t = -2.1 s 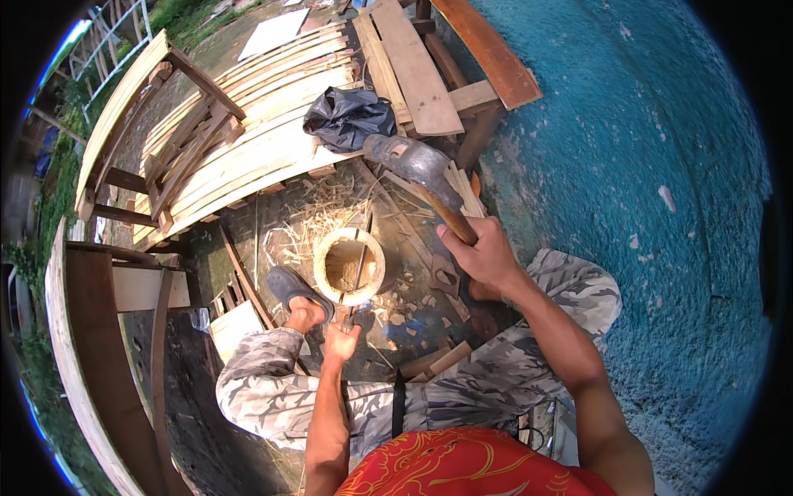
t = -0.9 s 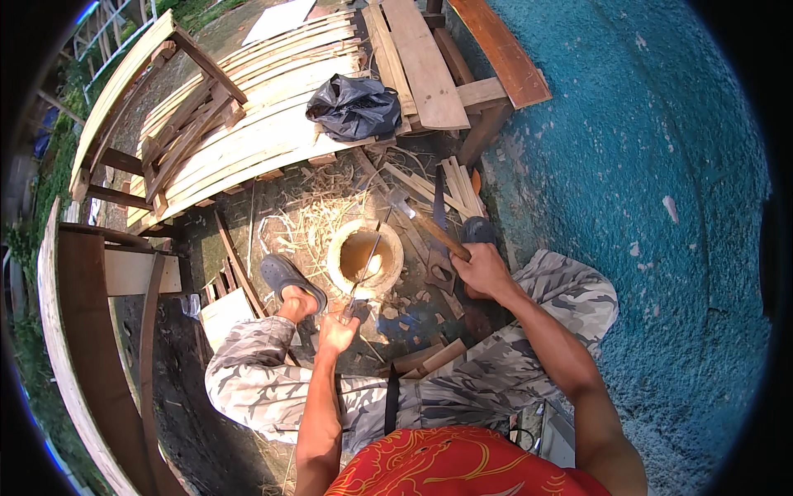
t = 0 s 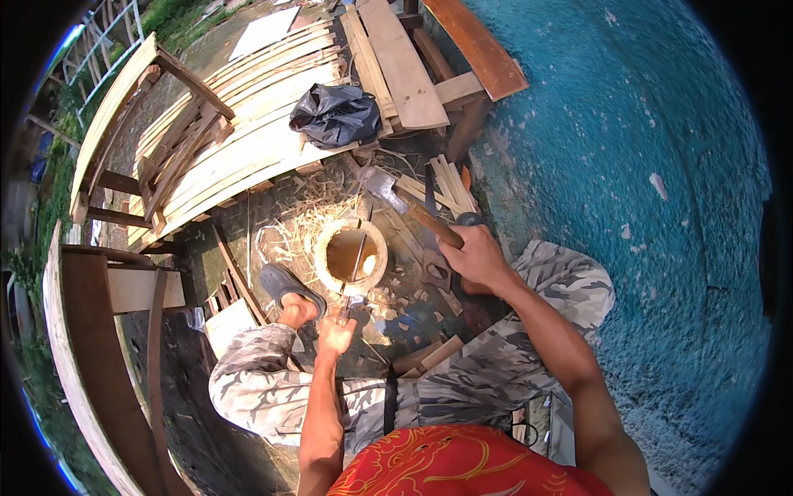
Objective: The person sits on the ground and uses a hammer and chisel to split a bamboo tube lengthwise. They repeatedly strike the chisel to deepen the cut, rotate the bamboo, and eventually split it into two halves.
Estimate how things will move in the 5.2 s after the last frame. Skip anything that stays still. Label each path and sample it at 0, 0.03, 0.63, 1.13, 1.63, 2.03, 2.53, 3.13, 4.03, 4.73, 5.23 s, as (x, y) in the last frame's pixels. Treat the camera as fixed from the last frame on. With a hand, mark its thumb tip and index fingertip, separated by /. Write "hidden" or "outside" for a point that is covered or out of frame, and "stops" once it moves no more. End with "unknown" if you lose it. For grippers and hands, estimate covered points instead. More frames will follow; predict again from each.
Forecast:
claw hammer with wooden handle: (415, 211) (416, 208) (410, 227) (401, 210) (401, 203) (414, 193) (412, 212) (403, 205) (394, 191) (424, 143) (422, 171)
left hand: (353, 320)/(347, 326) (353, 320)/(346, 327) (352, 319)/(345, 327) (351, 317)/(343, 327) (349, 318)/(342, 328) (349, 318)/(341, 329) (352, 320)/(341, 332) (347, 316)/(337, 328) (342, 320)/(331, 330) (338, 320)/(324, 327) (339, 320)/(320, 315)
right hand: (442, 244)/(449, 249) (441, 244)/(447, 247) (439, 243)/(447, 246) (435, 238)/(440, 240) (430, 239)/(435, 237) (433, 233)/(438, 234) (430, 236)/(435, 236) (432, 234)/(441, 238) (422, 219)/(436, 225) (435, 208)/(448, 222) (439, 226)/(449, 239)

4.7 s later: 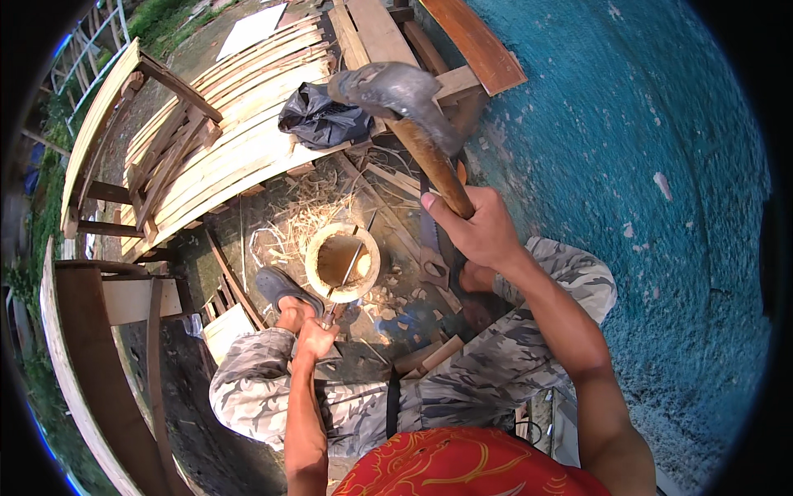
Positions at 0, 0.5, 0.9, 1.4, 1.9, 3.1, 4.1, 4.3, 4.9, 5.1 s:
claw hammer with wooden handle: (419, 146) (418, 176) (394, 221) (405, 240) (413, 217) (464, 185) (466, 196) (413, 253) (418, 255) (426, 185)
thick bamboo tube: (344, 262) (343, 265) (353, 276) (350, 272) (343, 261) (342, 256) (339, 261) (340, 261) (345, 251) (343, 259)
left hand: (336, 327)/(323, 334) (338, 327)/(318, 323) (332, 330)/(315, 320) (320, 324)/(311, 320) (325, 324)/(317, 322) (335, 324)/(324, 316) (320, 318)/(313, 316) stops
right hand: (432, 216)/(446, 229) (437, 233)/(447, 245) (423, 256)/(432, 263) (425, 265)/(434, 274) (429, 255)/(441, 267) (432, 237)/(443, 253) (434, 241)/(444, 261) (426, 267)/(434, 279) (430, 275)/(439, 282) (432, 240)/(446, 258)

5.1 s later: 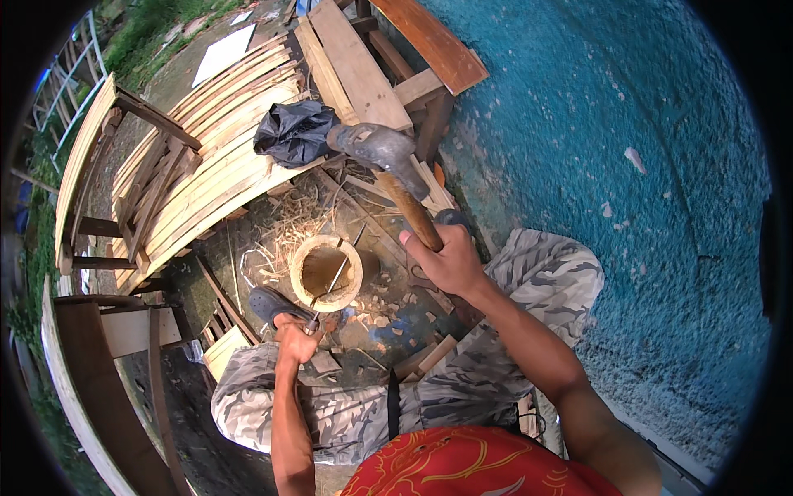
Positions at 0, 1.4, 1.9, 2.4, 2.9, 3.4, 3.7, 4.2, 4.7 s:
claw hammer with wooden handle: (398, 191) (393, 260) (397, 264) (391, 263) (390, 264) (390, 258) (391, 225) (393, 223) (407, 208)
right hand: (409, 244)/(425, 260) (408, 281)/(419, 286) (409, 274)/(420, 284) (404, 278)/(410, 283) (401, 285)/(412, 294) (401, 281)/(409, 289) (404, 269)/(411, 280) (402, 266)/(409, 279) (411, 259)/(419, 277)

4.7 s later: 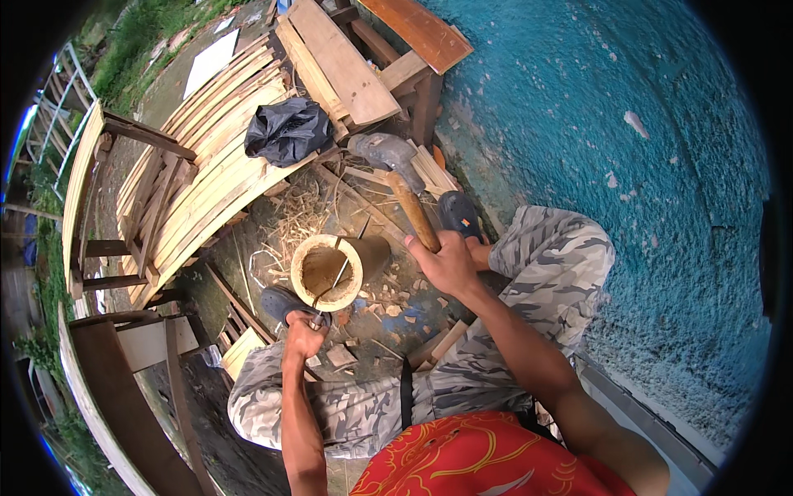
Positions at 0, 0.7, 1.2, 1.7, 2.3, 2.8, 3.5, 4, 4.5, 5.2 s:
claw hammer with wooden handle: (404, 195) (430, 235) (455, 247) (403, 254) (457, 288) (425, 265) (474, 323) (469, 315) (446, 317) (399, 287)
long metal splitting blade: (335, 284) (340, 288) (349, 265) (348, 264) (346, 266) (350, 264) (352, 264) (354, 265) stops
thick bamboo tube: (336, 268) (348, 263) (359, 236) (356, 236) (356, 238) (360, 233) stops
left hand: (320, 328)/(317, 330) (328, 324)/(316, 327) (342, 313)/(329, 312) (342, 309)/(320, 296) (342, 310)/(305, 284) (346, 305)/(313, 284) (347, 307)/(319, 279) (348, 306)/(327, 282) stops
right hand: (412, 247)/(423, 264) (423, 263)/(432, 276) (422, 286)/(438, 305) (385, 304)/(406, 314) (383, 314)/(408, 325) (387, 309)/(412, 320) (380, 314)/(406, 323) (387, 319)/(411, 327) (386, 320)/(411, 323) (408, 302)/(425, 308)

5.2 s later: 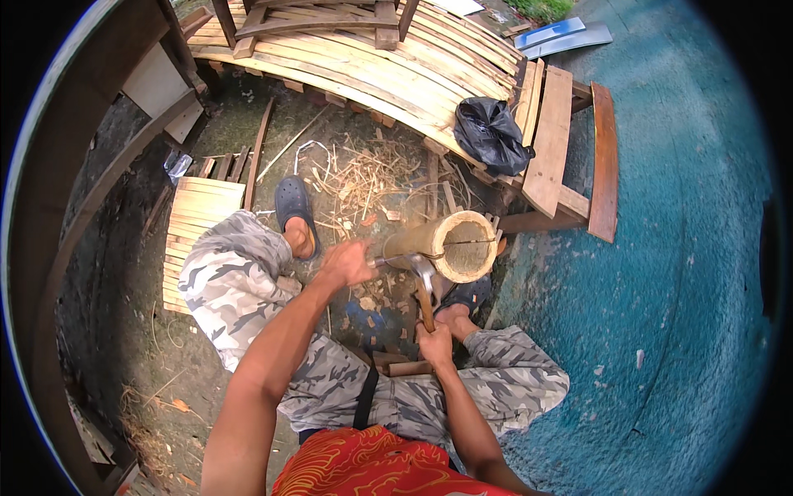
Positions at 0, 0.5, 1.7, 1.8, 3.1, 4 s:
claw hammer with wooden handle: (425, 301) (445, 317) (431, 294) (441, 301) (399, 319) (471, 342)
long metal splitting blade: (408, 257) (411, 256) (398, 263) (398, 264) (382, 269) (394, 263)
thick bamboo tube: (445, 246) (449, 246) (448, 251) (448, 252) (437, 260) (416, 259)
left hand: (373, 274)/(370, 243) (375, 274)/(372, 244) (363, 282)/(359, 247) (363, 284)/(359, 248) (367, 281)/(356, 273) (372, 277)/(353, 270)
right hand: (422, 318)/(425, 332) (433, 314)/(434, 327) (427, 316)/(428, 321) (431, 318)/(432, 321) (412, 324)/(418, 322) (460, 321)/(470, 330)

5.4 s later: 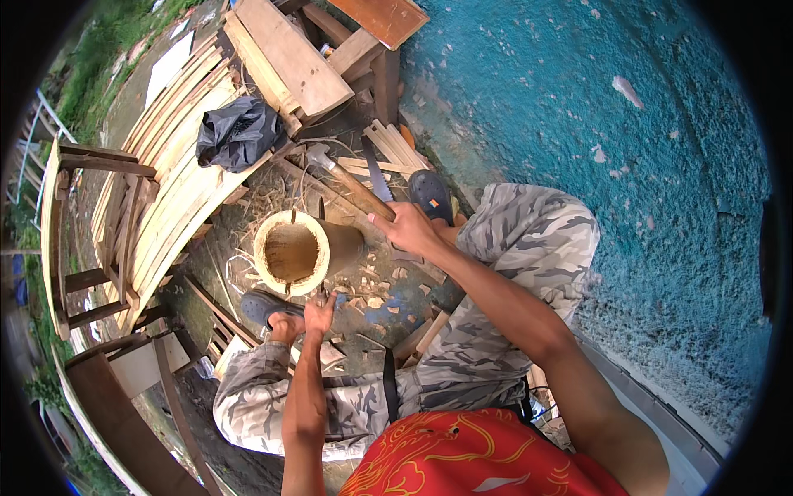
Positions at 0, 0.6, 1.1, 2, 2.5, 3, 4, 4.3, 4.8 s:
claw hammer with wooden handle: (356, 188) (329, 159) (340, 153) (358, 149) (340, 168) (325, 205) (344, 225) (357, 219) (329, 239)
long metal splitting blade: (321, 268) (324, 270) (339, 286) (349, 277) (351, 271) (344, 282) (334, 279) (326, 284) (324, 297)
thick bamboo tube: (305, 250) (316, 275) (333, 292) (349, 240) (334, 231) (323, 257) (321, 270) (311, 284) (303, 286)
left hand: (334, 293)/(328, 303) (341, 309)/(326, 299) (340, 327)/(328, 317) (351, 295)/(346, 296) (361, 287)/(355, 291) (359, 307)/(355, 310) (348, 315)/(337, 312) (345, 320)/(336, 319) (340, 321)/(337, 326)
right hand: (373, 220)/(378, 219) (328, 207)/(323, 204) (333, 209)/(331, 210) (350, 198)/(375, 214) (324, 224)/(349, 231) (313, 253)/(339, 260) (375, 247)/(383, 242) (388, 237)/(397, 235) (373, 251)/(379, 247)

